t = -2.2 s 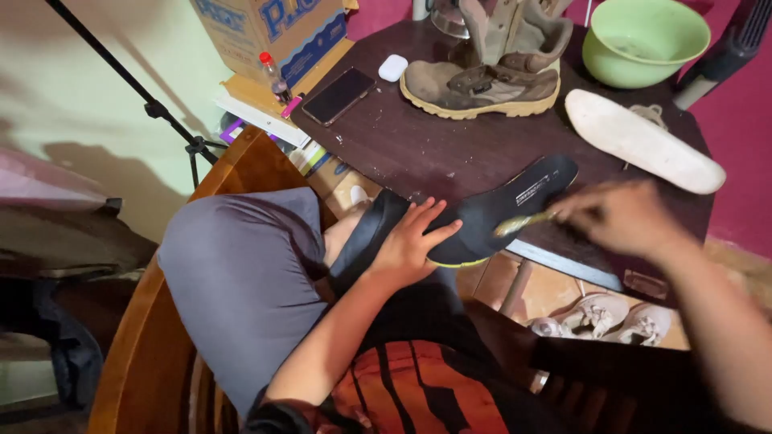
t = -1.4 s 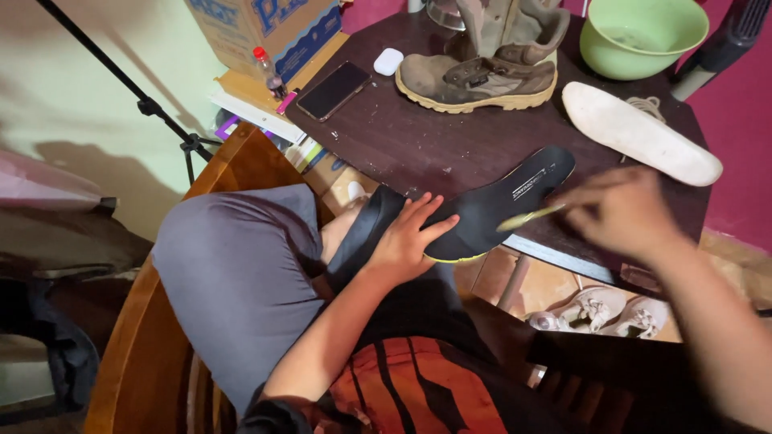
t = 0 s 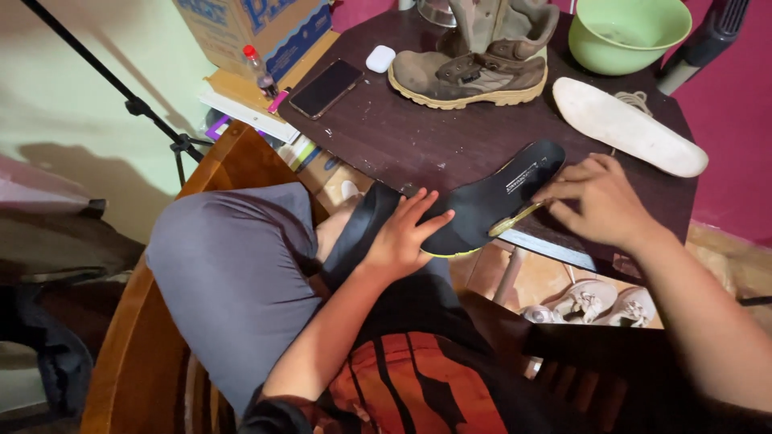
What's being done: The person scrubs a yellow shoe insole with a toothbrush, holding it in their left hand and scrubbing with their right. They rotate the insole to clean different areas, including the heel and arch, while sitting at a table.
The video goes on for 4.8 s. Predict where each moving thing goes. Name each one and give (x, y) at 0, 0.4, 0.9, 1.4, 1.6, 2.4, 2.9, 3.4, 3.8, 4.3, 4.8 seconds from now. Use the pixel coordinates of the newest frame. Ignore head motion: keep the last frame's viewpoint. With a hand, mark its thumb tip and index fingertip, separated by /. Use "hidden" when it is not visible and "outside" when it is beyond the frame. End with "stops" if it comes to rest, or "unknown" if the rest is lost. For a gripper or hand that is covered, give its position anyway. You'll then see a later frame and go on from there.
yellow and black shoe insole: (489, 203) (487, 203) (477, 197) (473, 200) (477, 201) (473, 203) (473, 210) (454, 209) (454, 210) (460, 212) (462, 216)
yellowish toothbrush: (527, 212) (552, 190) (594, 133) (522, 198) (552, 171) (661, 27) (657, 9) (543, 203) (541, 197) (533, 190) (547, 184)
left hand: (419, 247)/(452, 214) (419, 246)/(452, 214) (436, 225)/(442, 215) (431, 232)/(447, 235) (442, 242)/(455, 242) (423, 234)/(436, 230) (421, 236)/(430, 227) (419, 249)/(415, 231) (419, 248)/(411, 217) (417, 252)/(409, 214) (416, 256)/(413, 216)
right hand: (549, 206)/(535, 201) (579, 183)/(565, 180) (618, 160)/(610, 146) (546, 211)/(529, 202) (574, 185)/(566, 175) (683, 44)/(671, 35) (680, 10)/(682, 7) (570, 220)/(552, 201) (560, 213)/(548, 199) (553, 212)/(550, 201) (566, 202)/(557, 188)

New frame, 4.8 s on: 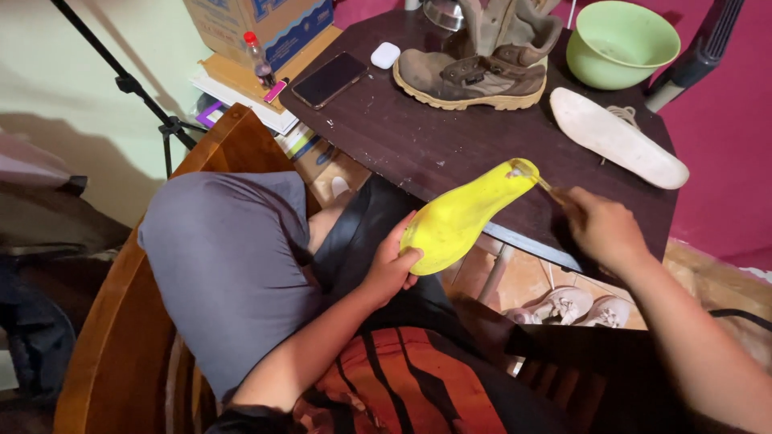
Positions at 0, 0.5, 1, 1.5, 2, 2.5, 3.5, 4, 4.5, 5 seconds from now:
yellow and black shoe insole: (464, 215) (465, 216) (457, 210) (466, 205) (454, 224) stops
yellowish toothbrush: (548, 188) (550, 197) (558, 199) (543, 199) (527, 202) (519, 224) (525, 209) (542, 209) (542, 207) (524, 206)
left hand: (418, 252)/(415, 213) (414, 252)/(414, 215) (410, 250)/(413, 218) (431, 231)/(432, 197) (452, 262)/(477, 224) (456, 260)/(481, 222) (455, 262)/(476, 220) (454, 261)/(475, 220) (448, 262)/(476, 224) (455, 257)/(487, 223)
right hand: (566, 207)/(557, 193) (570, 217)/(559, 203) (588, 226)/(574, 210) (570, 221)/(561, 213) (550, 227)/(544, 218) (529, 239)/(514, 224) (547, 229)/(528, 210) (570, 237)/(548, 211) (564, 225)/(547, 209) (544, 230)/(523, 208)

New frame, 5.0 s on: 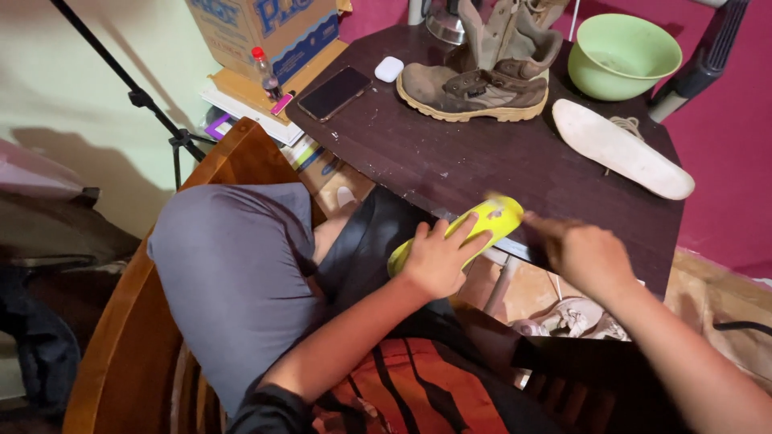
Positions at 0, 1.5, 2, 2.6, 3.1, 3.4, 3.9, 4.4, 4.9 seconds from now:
yellowish toothbrush: (526, 217) (538, 214) (533, 222) (519, 227) (533, 220) (513, 235) (507, 237) (509, 234) (531, 217)
left hand: (457, 267)/(489, 234) (460, 268)/(484, 223) (450, 271)/(472, 229) (446, 272)/(470, 232) (445, 271)/(471, 231) (442, 271)/(472, 228) stops
right hand: (546, 241)/(525, 219) (562, 227)/(555, 215) (553, 225)/(544, 216) (547, 223)/(530, 219) (558, 224)/(542, 215) (537, 239)/(525, 228) (531, 239)/(517, 230) (536, 236)/(524, 229) (563, 225)/(554, 213)

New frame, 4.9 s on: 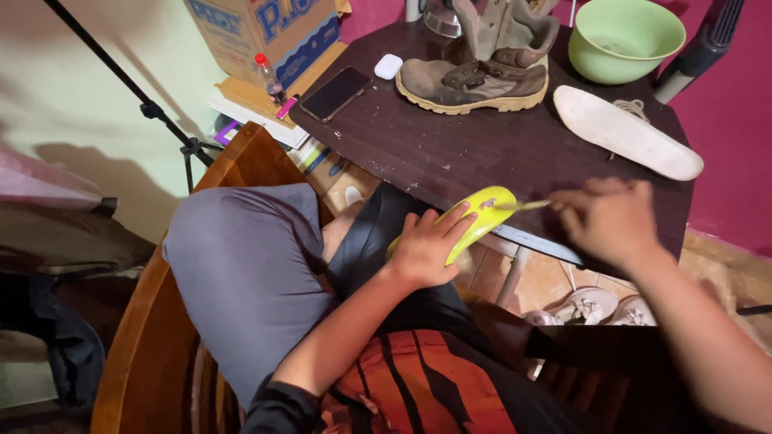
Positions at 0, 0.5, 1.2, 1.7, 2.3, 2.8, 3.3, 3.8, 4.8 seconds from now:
yellow and black shoe insole: (457, 227) (457, 226) (458, 225) (472, 211) stops
yellowish toothbrush: (534, 205) (530, 205) (512, 221) (515, 217) (535, 201) (541, 197) (540, 200) (519, 218) (550, 198)
left hand: (448, 263)/(472, 215) (448, 265)/(471, 216) (456, 266)/(472, 215) (472, 244)/(490, 200) (471, 257)/(475, 213) (464, 258)/(475, 212) (464, 261)/(475, 212) (447, 269)/(473, 217) (448, 268)/(469, 217)
right hand: (566, 211)/(557, 200) (559, 213)/(549, 202) (540, 213)/(519, 212) (541, 218)/(528, 209) (560, 207)/(550, 199) (567, 203)/(554, 196) (564, 203)/(551, 195) (539, 218)/(527, 209) (575, 199)/(569, 191)

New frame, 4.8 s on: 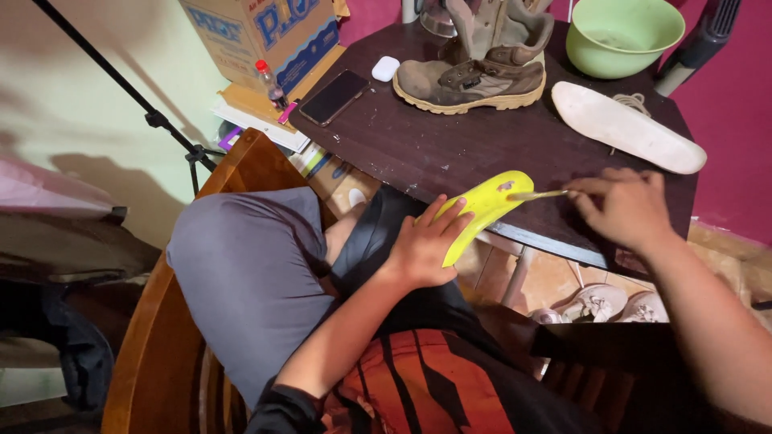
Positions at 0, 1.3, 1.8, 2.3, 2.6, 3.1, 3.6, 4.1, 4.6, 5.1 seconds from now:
yellow and black shoe insole: (474, 211) (473, 218) (469, 250) (479, 245) (479, 248) (470, 247) stops
yellowish toothbrush: (549, 194) (522, 208) (516, 204) (516, 210) (509, 226) (505, 225) (509, 208) (508, 208) (507, 208) (500, 207)
left hand: (448, 267)/(468, 216) (463, 278)/(472, 220) (472, 256)/(450, 208) (465, 256)/(463, 217) (463, 256)/(460, 219) (455, 258)/(450, 224) (458, 257)/(452, 221) (460, 256)/(455, 217) (458, 256)/(452, 219) (454, 255)/(446, 218)
right hand: (575, 195)/(568, 187) (542, 216)/(533, 207) (538, 220)/(533, 212) (546, 229)/(519, 212) (535, 239)/(507, 228) (533, 241)/(512, 229) (533, 224)/(523, 218) (530, 218)/(521, 216) (526, 218)/(517, 215) (522, 218)/(512, 215)

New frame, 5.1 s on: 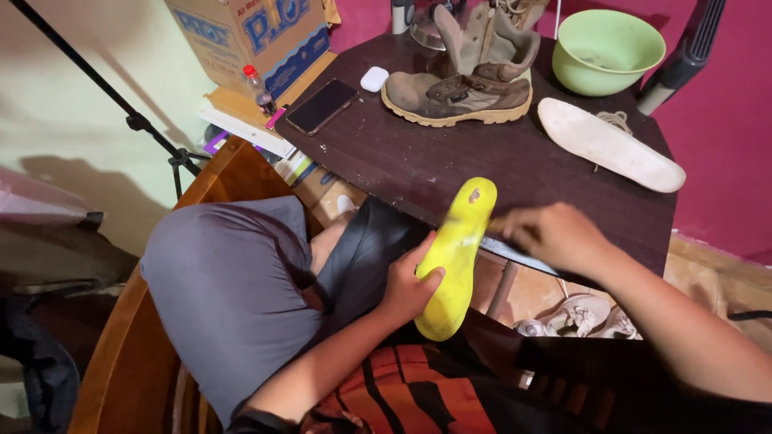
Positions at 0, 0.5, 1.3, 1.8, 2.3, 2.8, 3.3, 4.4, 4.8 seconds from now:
yellow and black shoe insole: (454, 258) (450, 252) (449, 252) (449, 252) (449, 255) (446, 247) (428, 272) (437, 193) (440, 207)
yellowish toothbrush: (486, 225) (484, 220) (501, 202) (492, 205) (487, 213) (510, 207) (542, 253) (490, 177) (487, 186)
left hand: (440, 272)/(432, 234) (436, 268)/(428, 231) (437, 269)/(430, 233) (437, 271)/(430, 234) (436, 271)/(430, 234) (432, 259)/(426, 222) (412, 284)/(407, 250) (417, 228)/(393, 200) (430, 235)/(415, 200)
right hand: (507, 237)/(498, 233) (511, 230)/(499, 227) (521, 204)/(519, 203) (512, 207)/(509, 207) (509, 214)/(503, 213) (539, 217)/(529, 204) (534, 277)/(554, 266) (519, 196)/(512, 180) (510, 201)/(505, 190)

